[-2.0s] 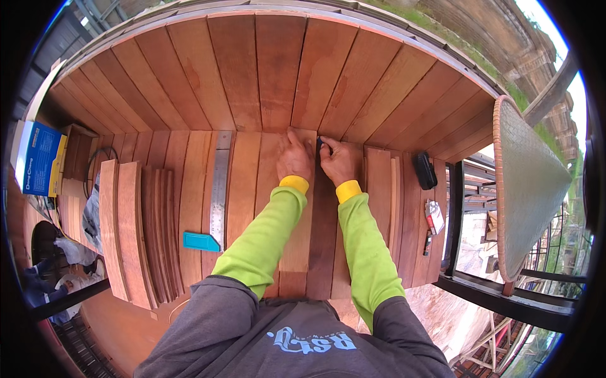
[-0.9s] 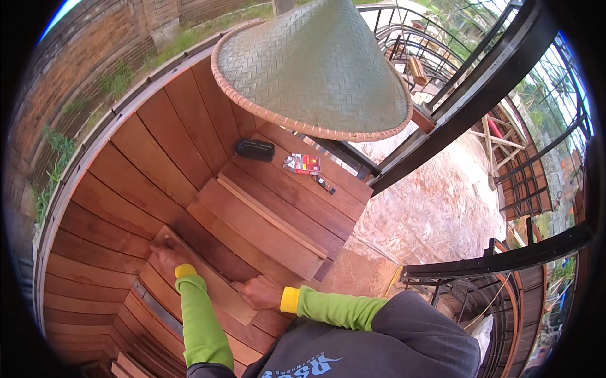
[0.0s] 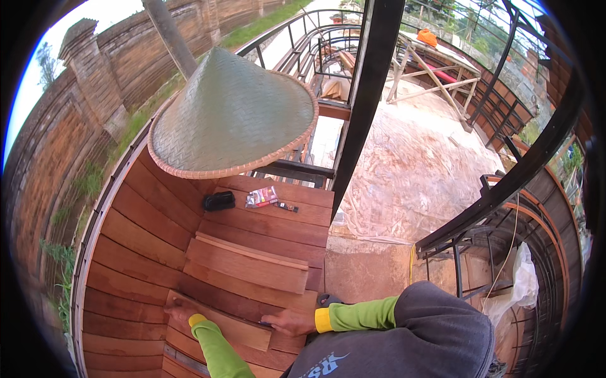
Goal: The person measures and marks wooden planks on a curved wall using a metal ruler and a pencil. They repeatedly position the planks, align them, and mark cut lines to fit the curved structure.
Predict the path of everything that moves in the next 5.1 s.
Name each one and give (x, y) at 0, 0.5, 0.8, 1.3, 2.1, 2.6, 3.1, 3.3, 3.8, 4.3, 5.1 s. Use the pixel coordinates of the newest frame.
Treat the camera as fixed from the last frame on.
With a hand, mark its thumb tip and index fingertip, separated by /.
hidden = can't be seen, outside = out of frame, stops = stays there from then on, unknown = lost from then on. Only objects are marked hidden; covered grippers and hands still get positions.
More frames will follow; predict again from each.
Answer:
light tan wooden plank: (220, 322) (233, 321) (232, 323) (231, 322) (231, 322) (231, 322) (229, 323) (228, 324) (230, 323) (230, 323) (226, 316)
short blue pencil: (265, 323) (285, 319) (287, 327) (278, 328) (275, 327) (190, 295) (277, 328) (263, 325) (188, 295) (202, 302) (276, 308)
right hand: (273, 329)/(263, 321) (297, 322)/(283, 317) (300, 328)/(285, 324) (292, 333)/(278, 326) (288, 330)/(275, 326) (194, 296)/(192, 293) (291, 333)/(278, 327) (274, 329)/(263, 323) (193, 297)/(192, 295) (209, 304)/(204, 301) (283, 310)/(278, 304)

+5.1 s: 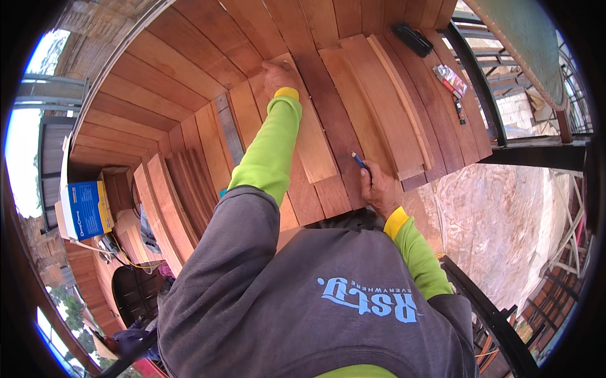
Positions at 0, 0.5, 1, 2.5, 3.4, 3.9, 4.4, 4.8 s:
light tan wooden plank: (307, 121) (300, 114) (300, 114) (261, 141) (265, 154) stops
reddish-brown wooden plank: hidden hidden hidden (299, 120) (299, 118) (290, 114) (184, 201) (172, 216)
left hand: (286, 61)/(269, 66) (273, 75)/(258, 78) (302, 141)/(292, 145) (287, 163)/(255, 169) (329, 159)/(300, 160) (314, 155)/(283, 156) (220, 234)/(196, 241) (202, 241)/(185, 255)

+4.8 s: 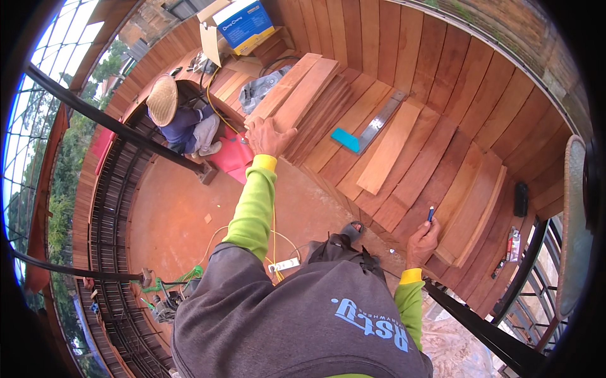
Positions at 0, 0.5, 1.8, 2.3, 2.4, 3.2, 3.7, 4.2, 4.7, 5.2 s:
light tan wooden plank: (389, 146) (389, 146) (389, 146) (389, 146) (389, 146) (389, 146) (389, 146) (392, 145) (395, 147) (411, 153)
short blue pencil: (431, 215) (433, 215) (433, 215) (432, 213) (436, 213) (439, 213) (437, 223) (416, 224) (404, 245) (394, 207)
left hand: (293, 131)/(270, 122) (295, 121)/(268, 111) (242, 139)/(247, 136) (331, 212)/(323, 217) (341, 231)/(332, 232) (363, 231)/(357, 229) (371, 221)/(372, 220) (374, 178)/(375, 164) (395, 171)/(394, 135) (416, 163)/(410, 137)
right hand: (428, 221)/(431, 218) (431, 221)/(434, 217) (431, 221)/(435, 215) (430, 215)/(433, 204) (434, 218)/(435, 212) (436, 217)/(440, 210) (430, 227)/(435, 219) (412, 220)/(420, 216) (403, 238)/(406, 238) (391, 200)/(404, 196)

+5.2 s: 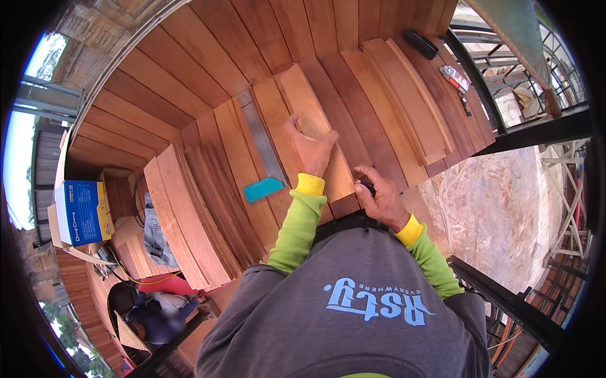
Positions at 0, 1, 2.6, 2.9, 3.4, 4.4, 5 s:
light tan wooden plank: (315, 128) (327, 114) (332, 114) (331, 114) (331, 113) (327, 120) (322, 127)
short blue pencil: (365, 186) (370, 168) (391, 162) (391, 161) (391, 162) stops
left hand: (331, 132)/(298, 118) (346, 118)/(315, 99) (354, 177)/(344, 137) (354, 177)/(344, 137) (353, 177)/(344, 137) (332, 100)/(305, 88) (325, 88)/(296, 73)
right hand: (357, 185)/(359, 168) (361, 170)/(362, 150) (384, 157)/(382, 155) (383, 157)/(383, 155) stops

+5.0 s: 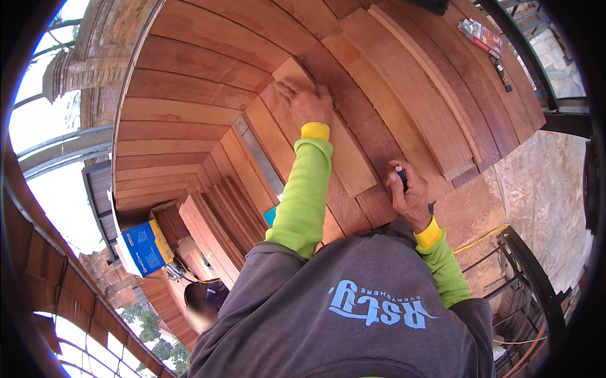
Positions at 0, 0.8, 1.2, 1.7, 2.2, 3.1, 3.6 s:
short blue pencil: (401, 177) (402, 170) (386, 166) (385, 181) (389, 160) (387, 186) (362, 144)
left hand: (320, 86)/(283, 79) (317, 85)/(283, 75) (323, 113)/(284, 78) stops
right hand: (392, 174)/(393, 164) (399, 175)/(399, 160) (391, 173)/(390, 163) (391, 188)/(389, 178) (393, 168)/(394, 165) (392, 194)/(389, 182) (370, 150)/(365, 140)

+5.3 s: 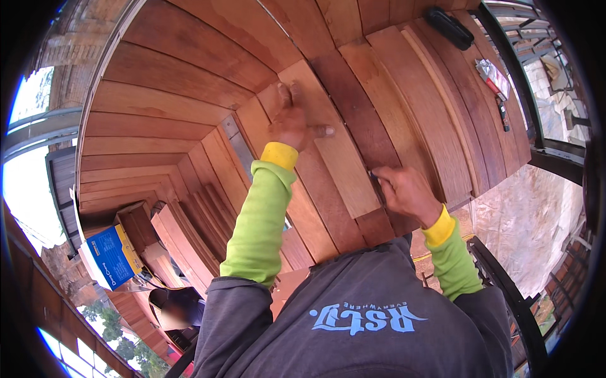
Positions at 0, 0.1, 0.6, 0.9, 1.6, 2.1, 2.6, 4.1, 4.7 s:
short blue pencil: (374, 179) (374, 181) (317, 70) (311, 64) (400, 217) (383, 205) (376, 191) (380, 209) (383, 204)
right hand: (381, 178)/(377, 172) (382, 181)/(377, 174) (321, 66)/(317, 63) (317, 62)/(315, 62) (408, 227)/(404, 215) (390, 220)/(387, 203) (387, 208)/(380, 192) (393, 224)/(391, 218) (394, 218)/(388, 204)

